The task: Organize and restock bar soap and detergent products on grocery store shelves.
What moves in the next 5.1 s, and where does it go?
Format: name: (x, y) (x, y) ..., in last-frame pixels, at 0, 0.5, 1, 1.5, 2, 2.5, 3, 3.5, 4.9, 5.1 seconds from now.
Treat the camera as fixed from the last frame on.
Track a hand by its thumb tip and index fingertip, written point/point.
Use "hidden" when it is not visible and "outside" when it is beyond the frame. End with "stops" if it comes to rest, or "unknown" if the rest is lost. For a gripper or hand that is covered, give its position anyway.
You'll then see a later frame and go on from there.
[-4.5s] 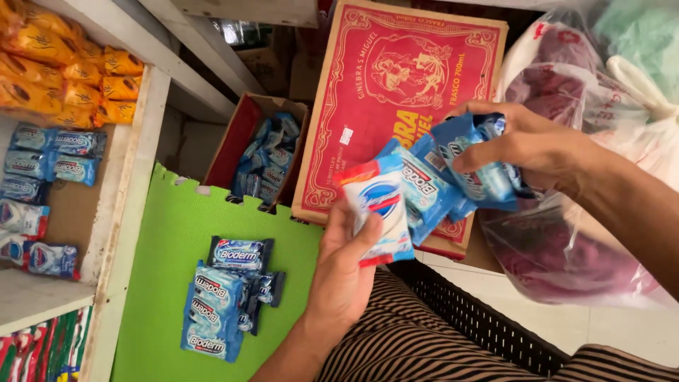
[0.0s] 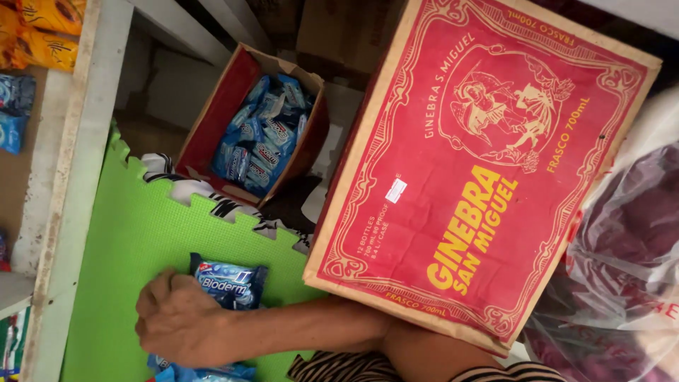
bunch of blue Bioderm soap packs: (196, 369) (197, 368) (210, 363) stops
green foam puzzle mat: (159, 281) (159, 281) (159, 281) (159, 281) (159, 281) (159, 281) (159, 281) (159, 281) outside outside
right hand: (163, 333)/(161, 320) (176, 343)/(179, 333) (171, 327)/(147, 316) (127, 314)/(105, 315) (125, 352)/(98, 359) outside outside outside (98, 218)/(100, 196) (99, 201)/(89, 194)

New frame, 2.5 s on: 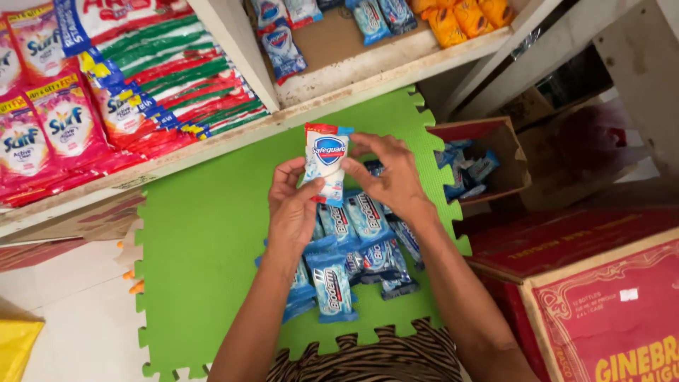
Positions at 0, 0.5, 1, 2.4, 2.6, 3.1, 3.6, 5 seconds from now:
white Safeguard soap pack: (327, 164) (325, 112) (321, 45) (313, 33) stops
left hand: (321, 182)/(302, 160) (313, 121)/(308, 108) (312, 79)/(298, 49) (136, 238)/(116, 239) (133, 244)/(108, 246) (113, 242)/(83, 242) (115, 242)/(84, 246) (353, 301)/(345, 255)
right hand: (346, 164)/(352, 138) (331, 117)/(321, 79) (323, 46)/(335, 6) (405, 95)/(414, 88) (423, 90)/(423, 82) (441, 89)/(436, 81) (443, 82)/(441, 76) (393, 203)/(398, 185)

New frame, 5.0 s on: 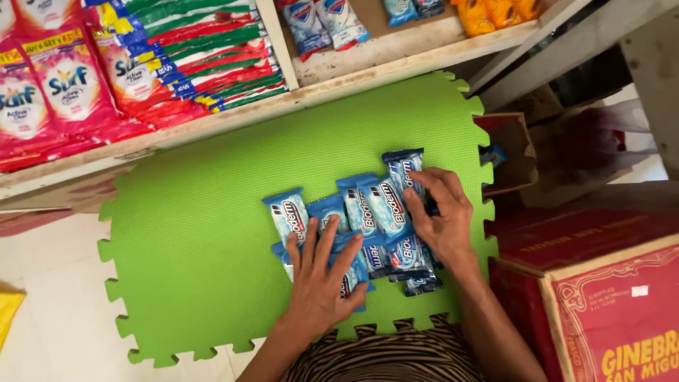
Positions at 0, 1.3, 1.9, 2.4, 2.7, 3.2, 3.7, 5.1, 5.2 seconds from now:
light blue Bioderm soap pack: (351, 276) (300, 190) outside (352, 26) (352, 18) (352, 7) (348, 0) (353, 11) (353, 11)
left hand: (363, 284)/(360, 238) (296, 170)/(272, 143) (335, 28)/outside (341, 50)/(340, 20) (338, 48)/(340, 24) stops
right hand: (408, 189)/(415, 172) (324, 212)/(316, 181) (380, 12)/outside (363, 32)/(365, 9) (366, 29)/(364, 7) (361, 28)/(352, 12) (351, 12)/outside (343, 1)/outside (356, 12)/outside

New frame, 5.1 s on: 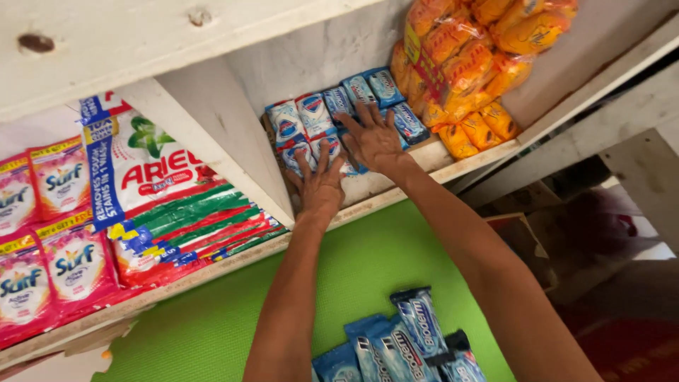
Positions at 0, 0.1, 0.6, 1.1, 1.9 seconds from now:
left hand: (341, 178)/(345, 156) (341, 179)/(344, 157) (346, 191)/(343, 165) stops
right hand: (346, 139)/(342, 114) (359, 147)/(353, 121) (380, 169)/(365, 149) (378, 167)/(371, 138) (382, 163)/(383, 147)

